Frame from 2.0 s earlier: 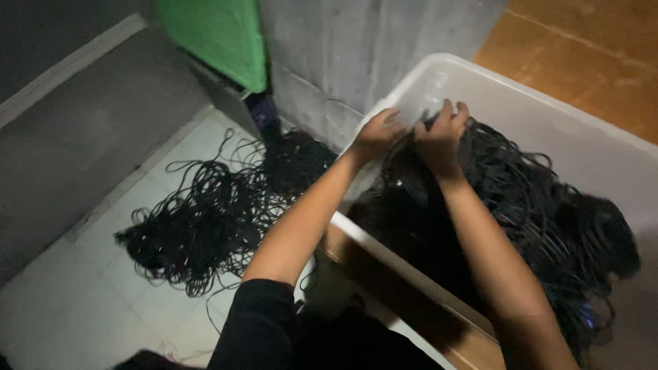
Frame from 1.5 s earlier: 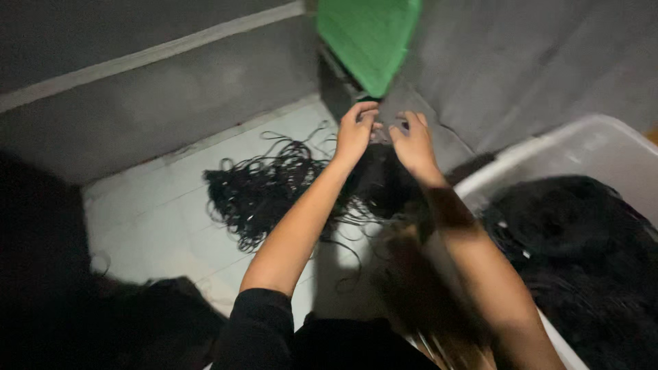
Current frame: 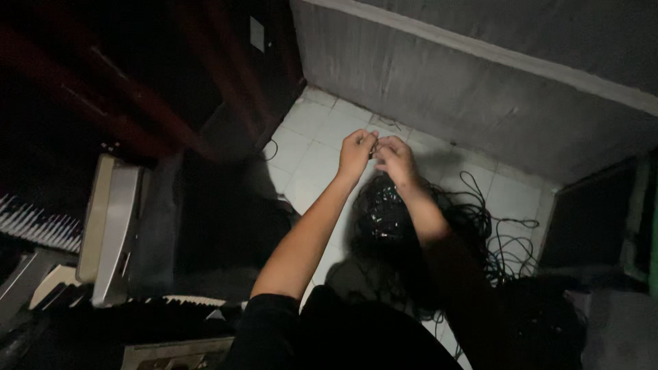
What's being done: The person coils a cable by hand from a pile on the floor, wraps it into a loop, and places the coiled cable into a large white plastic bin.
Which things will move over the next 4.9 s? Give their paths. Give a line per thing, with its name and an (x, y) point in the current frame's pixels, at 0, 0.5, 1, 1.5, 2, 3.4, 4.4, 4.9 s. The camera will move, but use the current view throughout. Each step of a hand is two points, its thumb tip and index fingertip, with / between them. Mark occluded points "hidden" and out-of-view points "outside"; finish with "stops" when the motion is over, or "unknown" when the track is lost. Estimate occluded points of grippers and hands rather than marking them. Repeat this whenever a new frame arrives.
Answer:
left hand: (375, 132)/(374, 146) (364, 46)/(366, 56) (374, 11)/(379, 18) outside outside (521, 115)/(514, 120) (524, 202)/(516, 203) (544, 240)/(536, 241)
right hand: (381, 146)/(376, 144) (370, 59)/(364, 62) (380, 14)/(378, 18) outside outside (523, 101)/(530, 103) (527, 187)/(532, 195) (539, 230)/(548, 237)

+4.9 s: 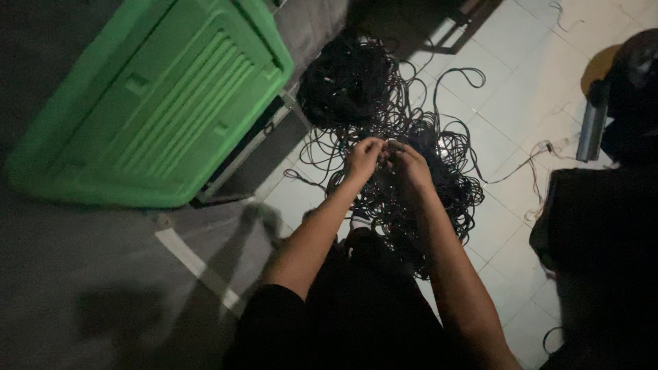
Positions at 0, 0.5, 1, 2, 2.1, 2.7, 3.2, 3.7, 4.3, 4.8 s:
black cable: hidden hidden hidden hidden hidden (400, 89) (410, 88) (476, 142) (412, 90) (352, 43)
left hand: (380, 142)/(385, 143) (371, 98)/(376, 101) (387, 64)/(392, 71) (409, 64)/(408, 55) (407, 69)/(405, 60) (393, 91)/(394, 78) (410, 84)/(407, 86) (443, 125)/(455, 124) (405, 18)/(421, 9) outside
right hand: (398, 152)/(389, 142) (392, 111)/(387, 103) (397, 81)/(392, 78) (413, 63)/(424, 56) (410, 69)/(419, 62) (396, 93)/(406, 84) (412, 83)/(411, 81) (419, 84)/(419, 82) (414, 83)/(410, 80) (412, 99)/(409, 94)

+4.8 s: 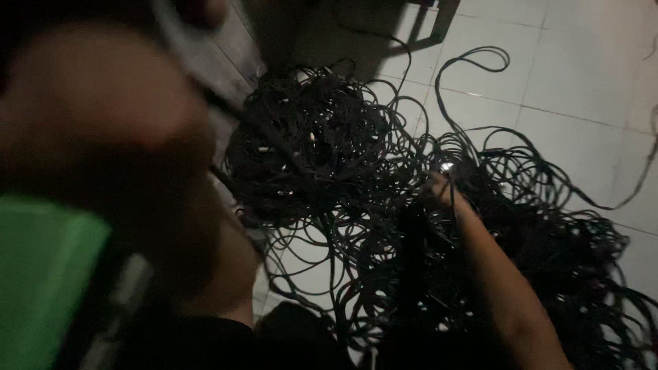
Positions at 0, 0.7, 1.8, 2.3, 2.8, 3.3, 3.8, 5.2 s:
black cable: (288, 159) (613, 110) hidden hidden hidden outside hidden outside
right hand: (418, 181)/(411, 173) (520, 201)/(500, 180) unknown

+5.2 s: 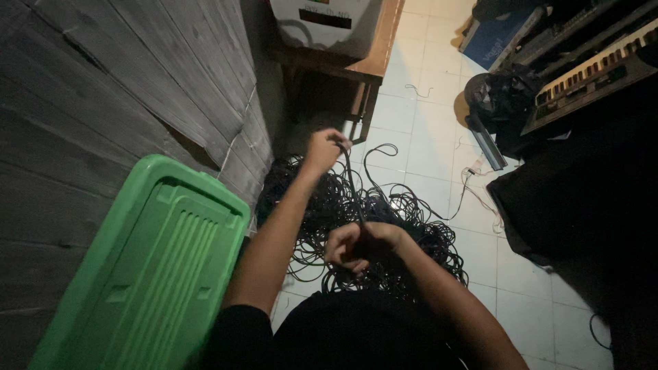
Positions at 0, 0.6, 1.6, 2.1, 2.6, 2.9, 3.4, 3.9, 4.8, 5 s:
black cable: (362, 228) (426, 172) (385, 212) (424, 167) (422, 179) (373, 211) (400, 212) (423, 161) (374, 203) (369, 215)
left hand: (350, 143)/(347, 141) (374, 196)/(373, 191) (357, 156)/(352, 158) (384, 187)/(381, 203) (365, 179)/(358, 177) (365, 156)/(356, 153) (360, 175)/(355, 172) (349, 184)/(365, 170) (335, 145)/(339, 146) (338, 144)/(339, 148)
right hand: (370, 221)/(330, 259) (410, 136)/(410, 125) (392, 213)/(353, 229) (425, 136)/(415, 124) (394, 162)/(397, 163) (362, 209)/(345, 233) (411, 202)/(378, 218) (408, 138)/(396, 121) (360, 217)/(352, 221) (362, 234)/(355, 249)

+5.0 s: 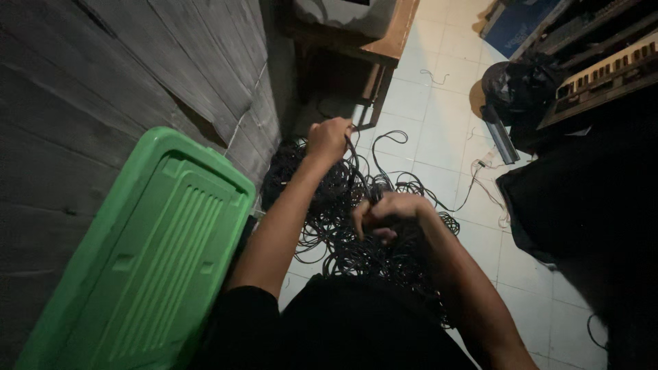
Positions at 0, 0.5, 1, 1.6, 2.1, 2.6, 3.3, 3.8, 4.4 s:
black cable: (378, 200) (379, 249) (431, 127) (421, 157) (375, 219) (401, 184) (420, 126) (397, 134) (375, 198)
left hand: (349, 126)/(350, 131) (314, 158)/(316, 159) (324, 189)/(323, 194) (292, 133)/(300, 121) (327, 109)/(344, 103) (347, 172)/(359, 172) (358, 161)/(364, 167) (350, 134)/(353, 128) (357, 127)/(365, 128)
right hand: (371, 220)/(363, 235) (396, 273)/(383, 298) (414, 107)/(430, 66) (387, 144)/(408, 143) (370, 189)/(344, 225) (417, 165)/(369, 154) (389, 103)/(421, 66) (366, 126)/(372, 135) (378, 203)/(357, 212)

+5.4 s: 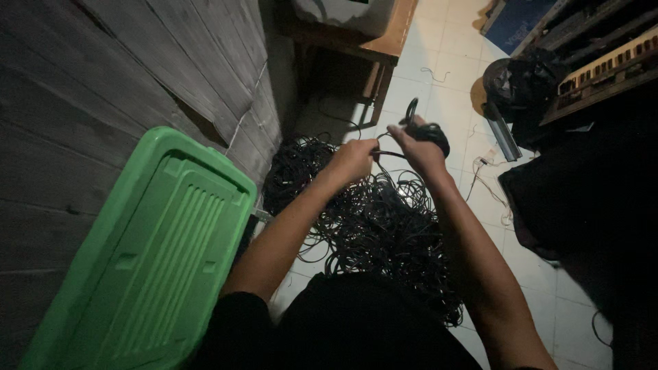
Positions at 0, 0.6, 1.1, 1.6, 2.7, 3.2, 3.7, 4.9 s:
black cable: (427, 138) (385, 203) (399, 182) (448, 128) (376, 235) (423, 187) (448, 129) (385, 208)
left hand: (370, 158)/(375, 155) (373, 144)/(383, 141) (396, 163)/(397, 164) (388, 166)/(392, 176) (332, 132)/(336, 131) (355, 159)/(357, 159) (365, 169)/(371, 167) (393, 172)/(399, 175)
right hand: (390, 129)/(400, 128) (400, 165)/(356, 211) (428, 154)/(374, 154) (421, 102)/(415, 98) (373, 212)/(365, 222) (456, 176)/(415, 181) (442, 103)/(446, 72) (406, 212)/(371, 221)

